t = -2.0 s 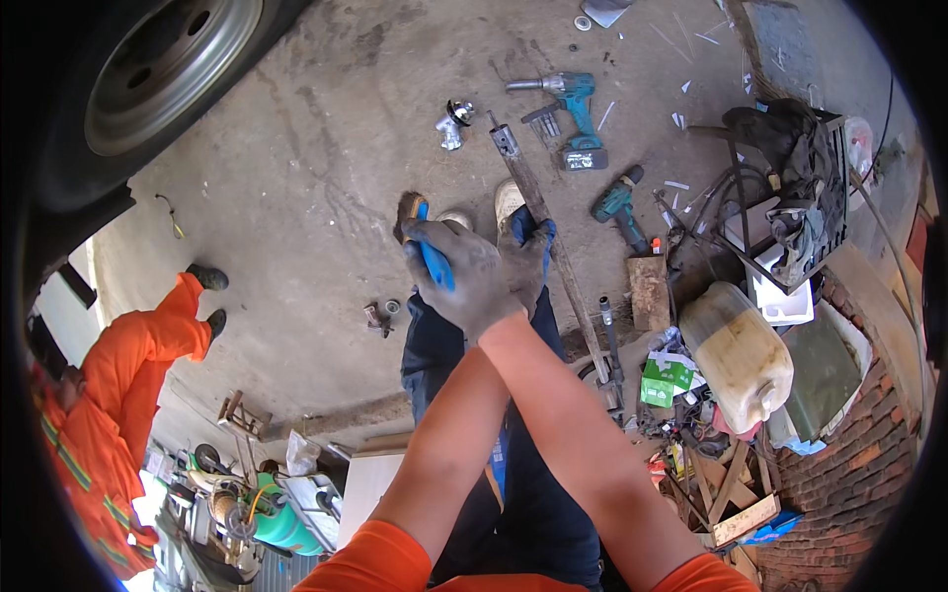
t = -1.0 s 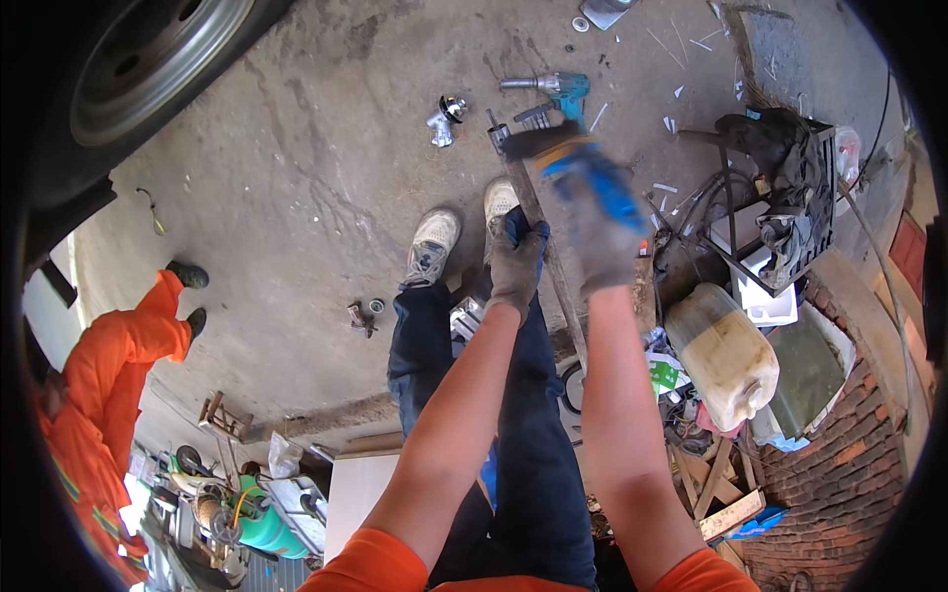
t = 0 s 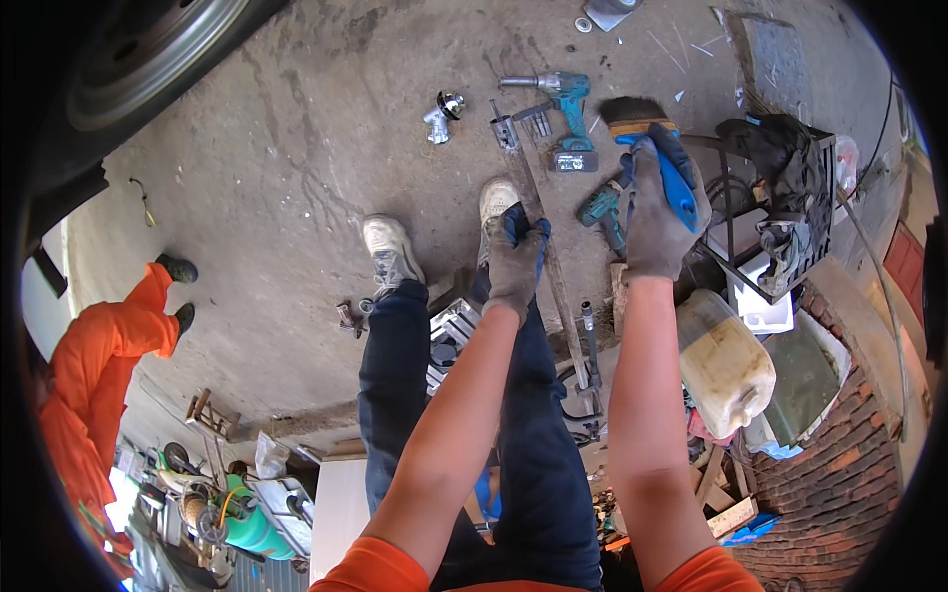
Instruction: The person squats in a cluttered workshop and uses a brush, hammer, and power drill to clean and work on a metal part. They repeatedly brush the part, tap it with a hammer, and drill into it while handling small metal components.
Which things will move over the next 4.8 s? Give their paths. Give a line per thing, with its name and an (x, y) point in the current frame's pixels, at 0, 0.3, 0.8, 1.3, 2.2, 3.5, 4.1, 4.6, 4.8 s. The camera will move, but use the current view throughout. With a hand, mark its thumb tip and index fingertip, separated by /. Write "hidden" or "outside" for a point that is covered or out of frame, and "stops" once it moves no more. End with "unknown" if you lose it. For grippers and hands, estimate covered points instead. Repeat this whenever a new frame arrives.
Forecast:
blue-handled paint brush: (655, 148) (679, 165) (653, 157) (681, 149) (676, 118) hidden (584, 249) stops
long rusty metal shaft: (551, 255) (548, 254) (544, 232) (544, 209) (548, 219) (544, 218) (535, 215) stops
silver trimmer gear head: (441, 117) (441, 117) (441, 117) (441, 117) (441, 117) (436, 48) (457, 41) (492, 65) (492, 69)
left hand: (538, 225)/(532, 206) (540, 223)/(537, 207) (542, 230)/(545, 214) (546, 237)/(564, 221) (548, 224)/(566, 209) (439, 39)/(444, 38) (450, 25)/(463, 23) (487, 52)/(495, 46) (493, 57)/(499, 49)
right hand: (632, 145)/(642, 129) (658, 159)/(666, 146) (653, 160)/(649, 148) (716, 164)/(687, 138) (685, 117)/(669, 115) (543, 265)/(568, 230) (535, 263)/(553, 226) stops

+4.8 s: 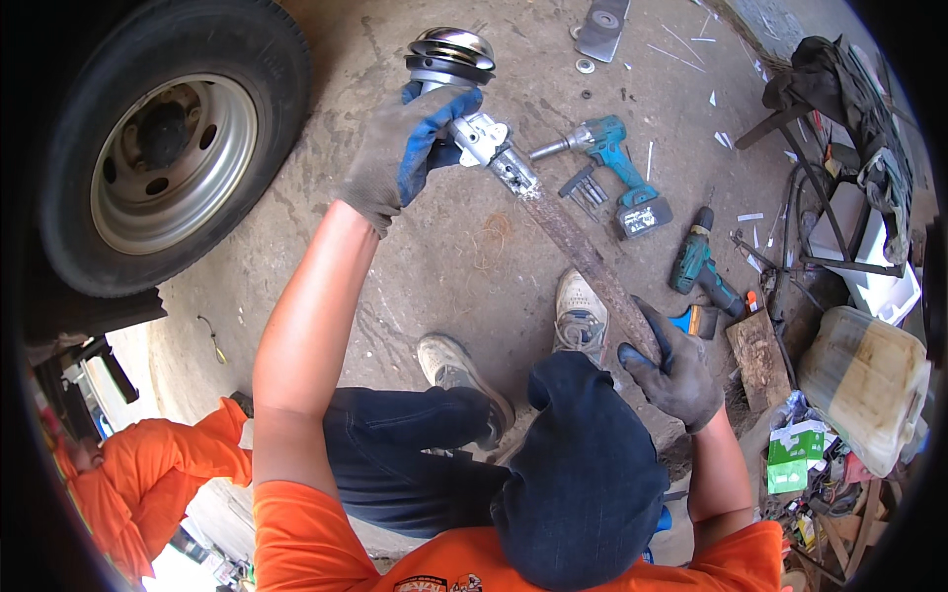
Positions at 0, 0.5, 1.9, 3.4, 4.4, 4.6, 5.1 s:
silver trimmer gear head: (455, 96) (463, 101) (466, 112) (477, 118) (480, 125) stops
left hand: (465, 94)/(474, 89) (478, 101)/(484, 102) (486, 112)/(487, 117) (513, 138)/(502, 123) (493, 131)/(487, 125) (488, 132)/(481, 122) (484, 132)/(477, 122)
right hand: (627, 357)/(639, 300) (632, 356)/(641, 299) (621, 344)/(629, 317) (622, 354)/(630, 329) (609, 351)/(617, 321) (610, 350)/(615, 318) (618, 362)/(622, 297)

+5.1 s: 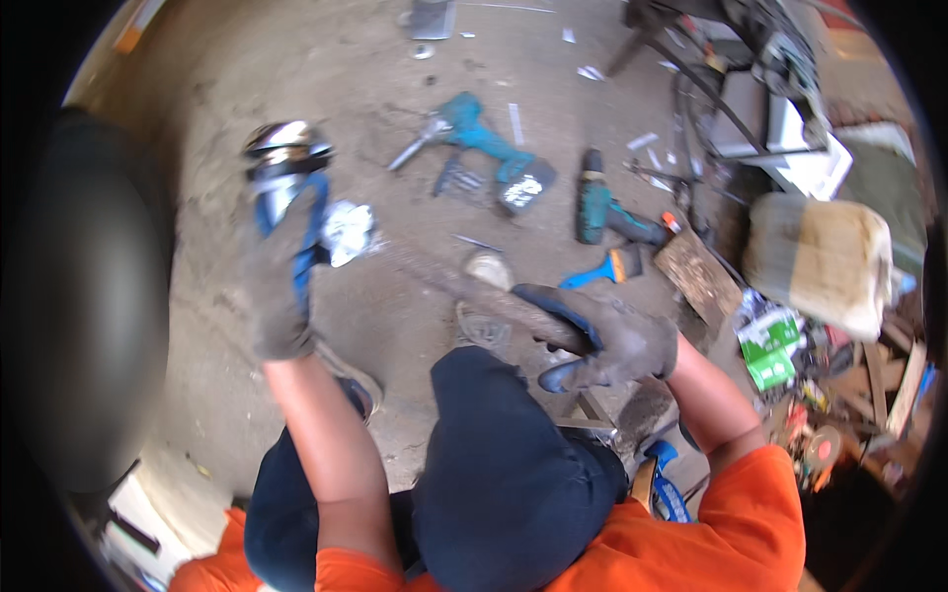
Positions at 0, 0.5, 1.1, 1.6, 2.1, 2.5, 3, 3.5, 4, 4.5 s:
long rusty metal shaft: (511, 308) (509, 297) (529, 303) (529, 303) (535, 314) (542, 312) (542, 315) stops
silver trimmer gear head: (299, 192) (217, 183) (385, 283) (340, 310) stops
dark green cordless drill: (598, 207) (598, 207) (602, 204) (719, 175) (735, 190) (643, 237) (651, 244) (618, 246) (587, 244) (533, 217)
left hand: (317, 187)/(311, 174) (221, 169)/(232, 166) (404, 277)/(386, 283) (480, 312)/(471, 256) (509, 237)/(515, 260) (519, 234)/(526, 245) (515, 232)/(524, 252) (514, 237)/(521, 259) (517, 241)/(533, 261) (519, 244)/(533, 264)
right hand: (548, 363)/(530, 293) (547, 344)/(537, 296) (625, 237)/(627, 188) (704, 221)/(697, 174) (751, 370)/(731, 264) (717, 351)/(667, 283) (706, 333)/(634, 270) (705, 353)/(662, 291) (687, 364)/(634, 291) (689, 372)/(631, 276)

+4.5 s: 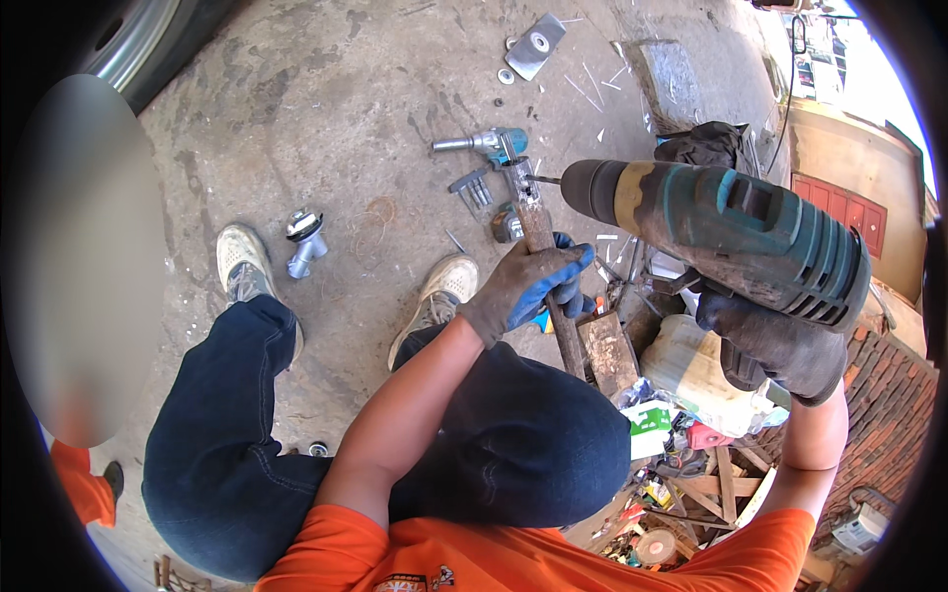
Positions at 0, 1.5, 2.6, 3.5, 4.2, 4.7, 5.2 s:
blue-handled paint brush: (542, 321) (542, 321) (542, 321) (677, 262) (684, 192) (637, 194) (686, 233)
dark green cordless drill: (729, 237) (718, 293) (571, 268) stops
left hand: (581, 254)/(579, 271) (585, 254)/(587, 269) (552, 307)/(557, 285) (561, 282)/(564, 275) (550, 285)/(559, 263) (549, 292)/(551, 277) (598, 333)/(595, 319)
right hand: (715, 328)/(714, 275) (697, 321)/(723, 214) (573, 292)/(583, 253) (690, 257)/(686, 261) (691, 192)/(697, 188) (661, 183)/(665, 179) (728, 234)/(711, 229)

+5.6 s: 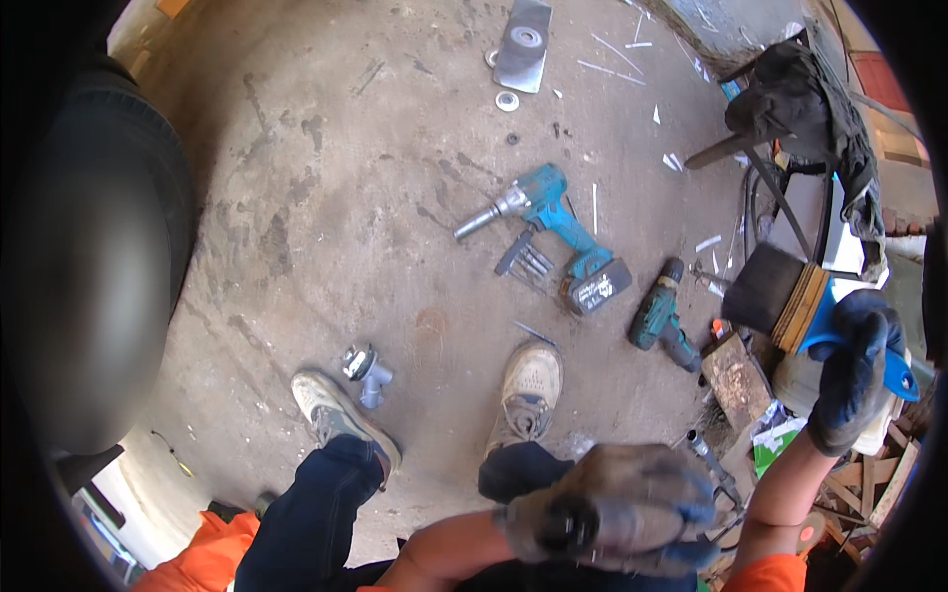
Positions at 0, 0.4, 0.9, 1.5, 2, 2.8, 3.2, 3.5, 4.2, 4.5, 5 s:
blue-handled paint brush: (818, 318) (834, 334) (839, 346) (683, 456) (785, 274) (646, 402) stops
long rusty metal shaft: (585, 521) (632, 459) (645, 452) (649, 451) (635, 414) (625, 400) (620, 401) (608, 406) (607, 410) (601, 405) (614, 406)
silver trimmer gear head: (367, 374) (367, 374) (367, 374) (367, 374) (367, 374) (369, 364) (333, 334) (340, 291) (434, 356) (435, 374) (486, 388)
left hand: (669, 543)/(696, 509) (683, 520)/(694, 484) (688, 495)/(692, 465) (632, 404)/(634, 357) (633, 387)/(639, 366) (393, 376)/(357, 373) (334, 317)/(356, 291) (322, 263)/(376, 242) (423, 348)/(454, 336) (441, 366)/(472, 348) (433, 384)/(549, 342)
right hand: (875, 314)/(852, 312) (878, 335)/(865, 319) (881, 367)/(875, 345) (731, 489)/(782, 425) (765, 296)/(778, 259) (643, 462)/(653, 402) (641, 455)/(649, 404) (637, 460)/(642, 408) stops

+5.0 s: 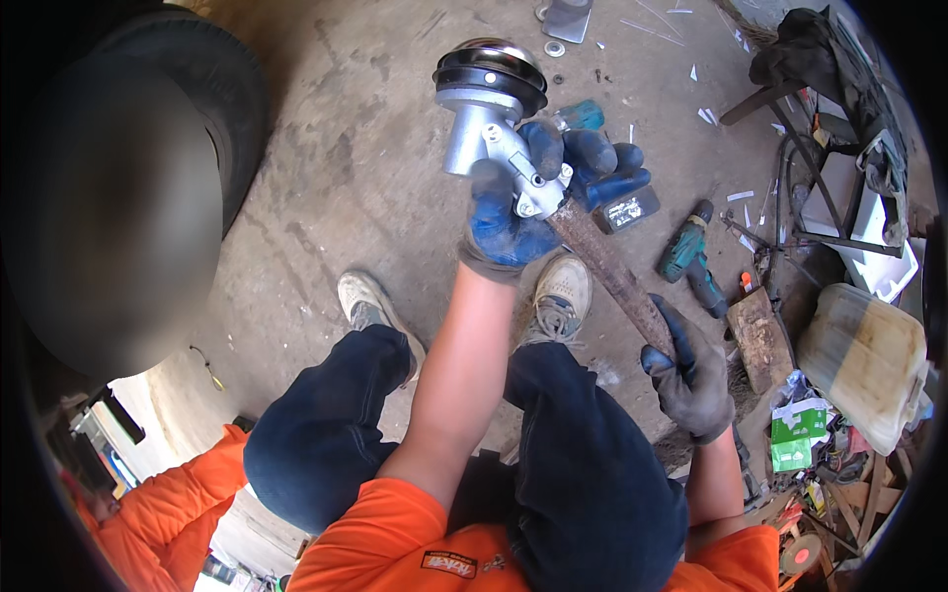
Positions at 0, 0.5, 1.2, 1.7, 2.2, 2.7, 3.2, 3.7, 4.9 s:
long rusty metal shaft: (630, 296) (622, 312) (621, 307) (644, 328) (639, 315) (643, 277) (613, 237) (609, 303) (609, 324)
silver trimmer gear head: (493, 126) (484, 136) (494, 136) (423, 148) (428, 157) (444, 189) (482, 176) (454, 120) (450, 137)
small metal bolt: (598, 75) (598, 75) (598, 75) (598, 75) (598, 75) (598, 75) (592, 103) (567, 192) (574, 197)
left hand: (463, 183)/(555, 163) (440, 151)/(531, 155) (427, 160)/(537, 170) (398, 161)/(498, 175) (405, 160)/(503, 177) (408, 177)/(514, 196) (403, 201)/(534, 173) (447, 163)/(544, 143) (438, 185)/(539, 139)
right hand: (649, 352)/(656, 303) (642, 364)/(651, 308) (642, 368)/(650, 308) (661, 261)/(668, 246) (603, 175)/(622, 164) (610, 61)/(617, 57) (597, 49)/(600, 46) (618, 215)/(588, 173) (617, 217)/(600, 176)

